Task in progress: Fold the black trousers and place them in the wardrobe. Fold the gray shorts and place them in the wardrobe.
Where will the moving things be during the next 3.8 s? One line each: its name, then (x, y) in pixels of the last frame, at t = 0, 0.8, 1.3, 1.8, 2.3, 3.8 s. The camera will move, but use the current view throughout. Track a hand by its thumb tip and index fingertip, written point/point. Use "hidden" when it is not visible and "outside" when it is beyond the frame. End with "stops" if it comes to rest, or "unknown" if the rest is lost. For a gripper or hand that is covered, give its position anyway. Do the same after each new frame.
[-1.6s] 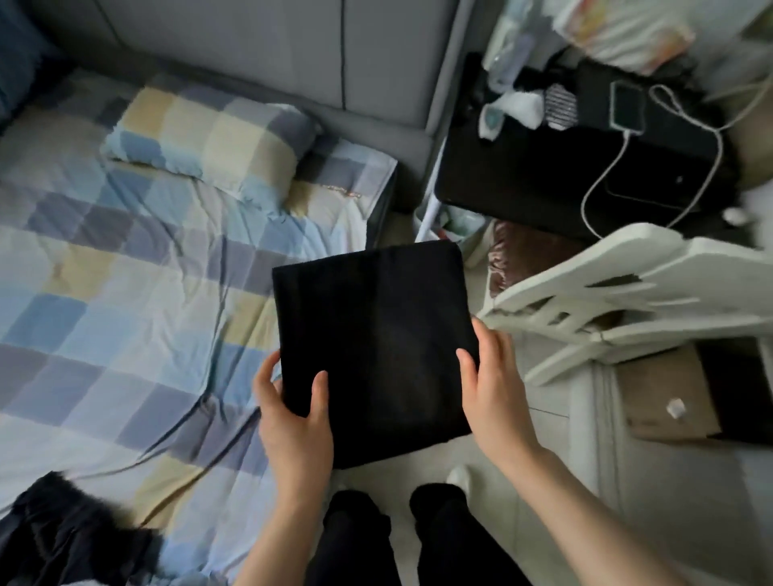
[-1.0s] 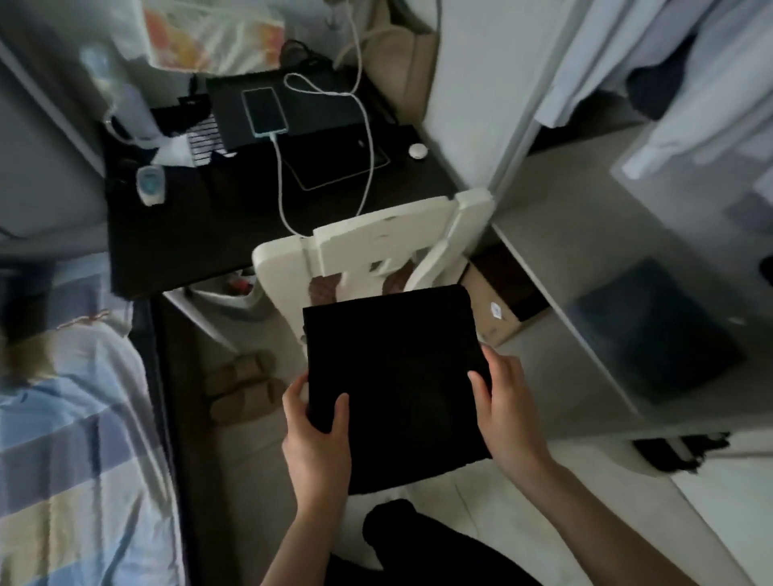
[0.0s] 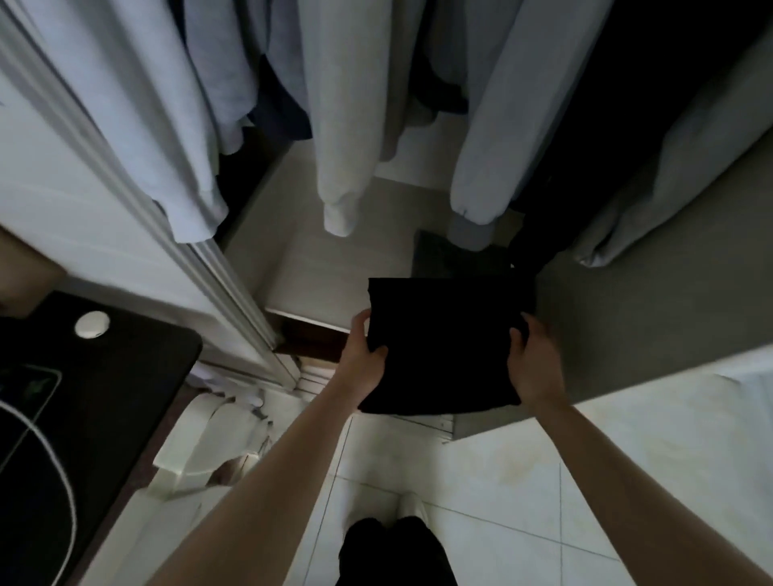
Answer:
folded black trousers: (444, 344) (470, 284) (470, 282) (468, 290) (471, 297) hidden
left hand: (377, 349)/(375, 312) (425, 330)/(412, 291) (414, 305)/(409, 304) (404, 328)/(401, 314) (394, 375)/(402, 363) unknown
right hand: (516, 328)/(522, 310) (491, 347)/(495, 296) (500, 328)/(492, 295) (492, 352)/(495, 312) (465, 402)/(471, 362) unknown

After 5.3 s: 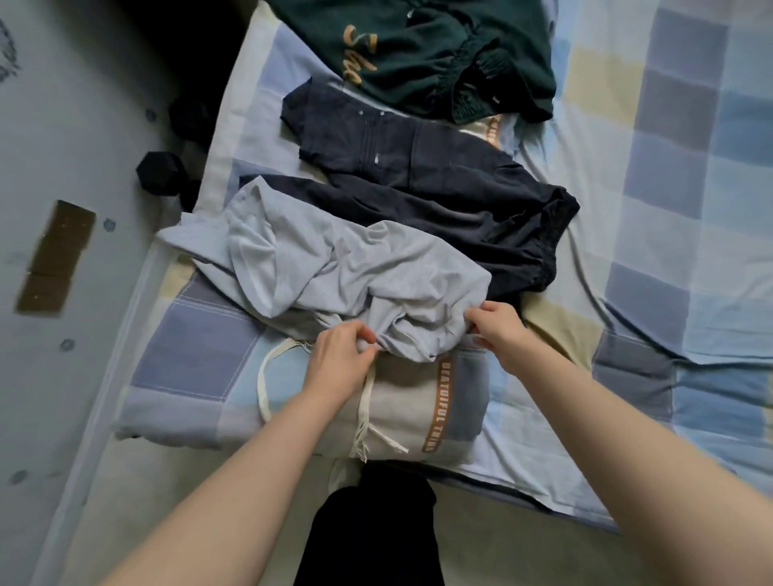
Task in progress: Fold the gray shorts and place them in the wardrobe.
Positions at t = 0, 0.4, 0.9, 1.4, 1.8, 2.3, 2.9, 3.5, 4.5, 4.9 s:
gray drawstring shorts: (344, 275) (325, 292) hidden hidden hidden hidden hidden hidden hidden outside
left hand: (373, 344)/(373, 339) (335, 345)/(356, 332) unknown
right hand: (468, 318)/(465, 318) (523, 292)/(506, 302) unknown

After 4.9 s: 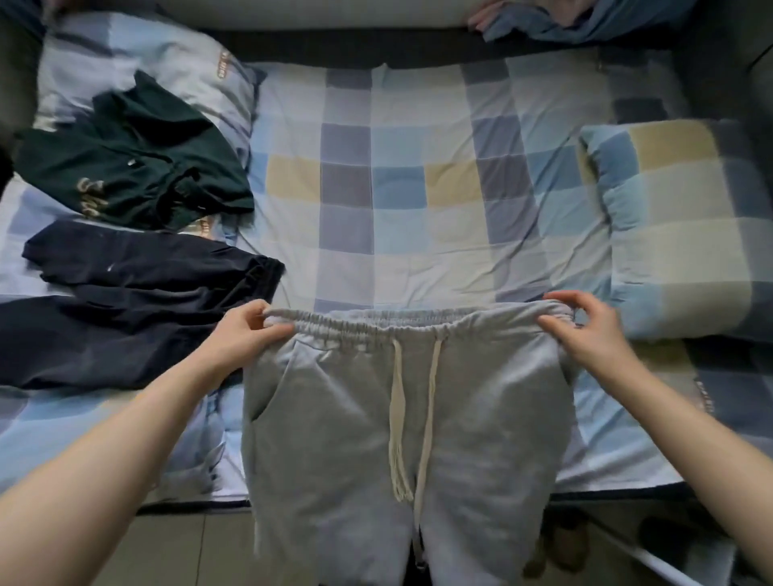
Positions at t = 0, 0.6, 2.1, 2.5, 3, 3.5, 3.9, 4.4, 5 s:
gray drawstring shorts: (408, 441) (397, 378) (394, 344) (400, 343) (393, 343) (376, 341) (371, 343) (340, 343) (336, 349)
left hand: (296, 331)/(280, 329) (309, 281)/(312, 277) (369, 303)/(365, 309) (386, 301)/(402, 279) (444, 369)/(440, 356) (428, 376)/(429, 368) (408, 392)/(413, 377) (318, 382)/(311, 378) (279, 417)/(275, 426)
right hand: (539, 321)/(545, 300) (487, 277)/(493, 272) (417, 381)/(401, 360) (415, 374)/(410, 347) (480, 381)/(488, 367) (458, 334)/(453, 335) (443, 283)/(449, 283) (342, 269)/(341, 272) (309, 279)/(316, 278)

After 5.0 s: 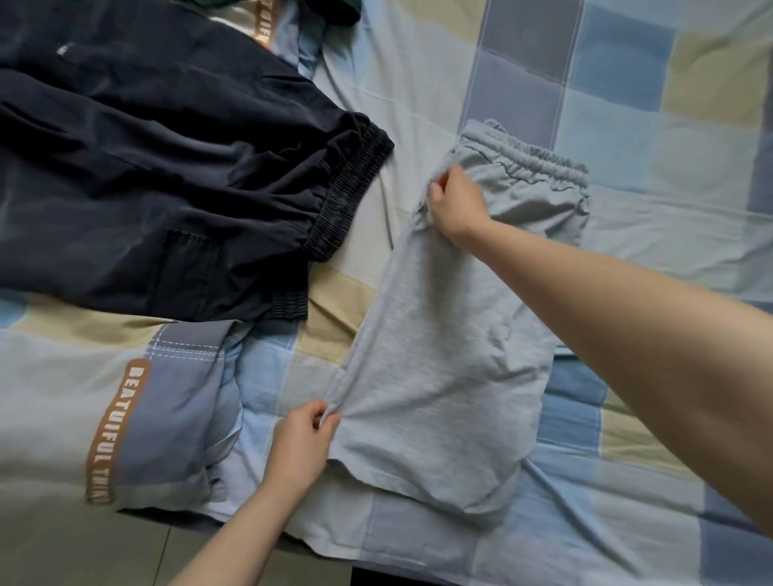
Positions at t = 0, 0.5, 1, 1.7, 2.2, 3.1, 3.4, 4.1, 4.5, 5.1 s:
gray drawstring shorts: (459, 326) (455, 329) (459, 313) (483, 337) (470, 341) (470, 344) (469, 337) (482, 314) (492, 292) (492, 309)
left hand: (335, 413)/(329, 432) (336, 410)/(334, 421) (325, 394)/(318, 405) (378, 448)/(364, 435) (447, 508)/(466, 465) (459, 519)/(463, 530) (388, 457)/(398, 451) (389, 378)/(399, 374) (399, 352)/(395, 349) (361, 340)/(404, 310)
right hand: (438, 183)/(444, 184) (479, 137)/(483, 145) (530, 245)/(540, 220) (561, 437)/(552, 434) (547, 467)/(557, 454) (538, 489)/(495, 457) (514, 463)/(484, 444) (517, 431)/(500, 427) (536, 394)/(534, 398) (590, 385)/(551, 348)

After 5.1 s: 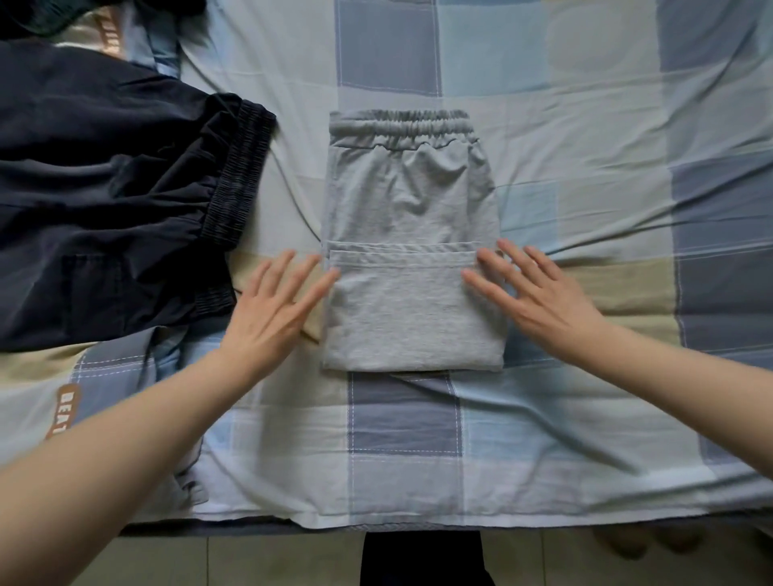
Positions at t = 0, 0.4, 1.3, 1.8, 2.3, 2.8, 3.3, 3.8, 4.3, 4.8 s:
gray drawstring shorts: (411, 248) (411, 248) (422, 322) (418, 320) (431, 370) hidden hidden hidden hidden hidden
left hand: (285, 313)/(324, 274) (329, 292)/(374, 267) (338, 313)/(333, 332) (346, 305)/(329, 299) (334, 348)/(327, 338) unknown
right hand: (522, 292)/(477, 268) (486, 292)/(442, 280) (495, 316)/(489, 315) (475, 325)/(519, 299) (525, 361)/(549, 324) unknown

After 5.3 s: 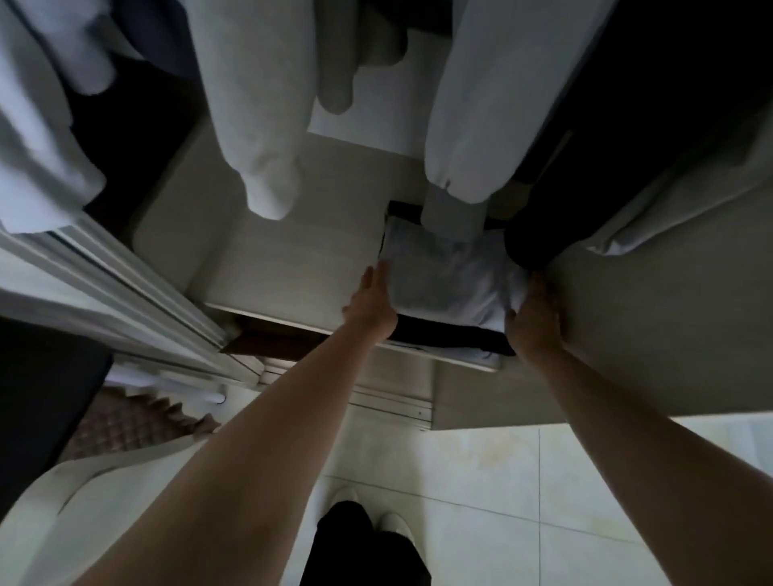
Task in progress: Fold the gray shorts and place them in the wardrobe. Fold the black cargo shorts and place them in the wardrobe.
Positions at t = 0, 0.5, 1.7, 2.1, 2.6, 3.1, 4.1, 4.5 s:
left hand: (383, 308)/(381, 259) (380, 341)/(389, 292) outside unknown
right hand: (514, 304)/(536, 270) (497, 345)/(505, 295) outside unknown

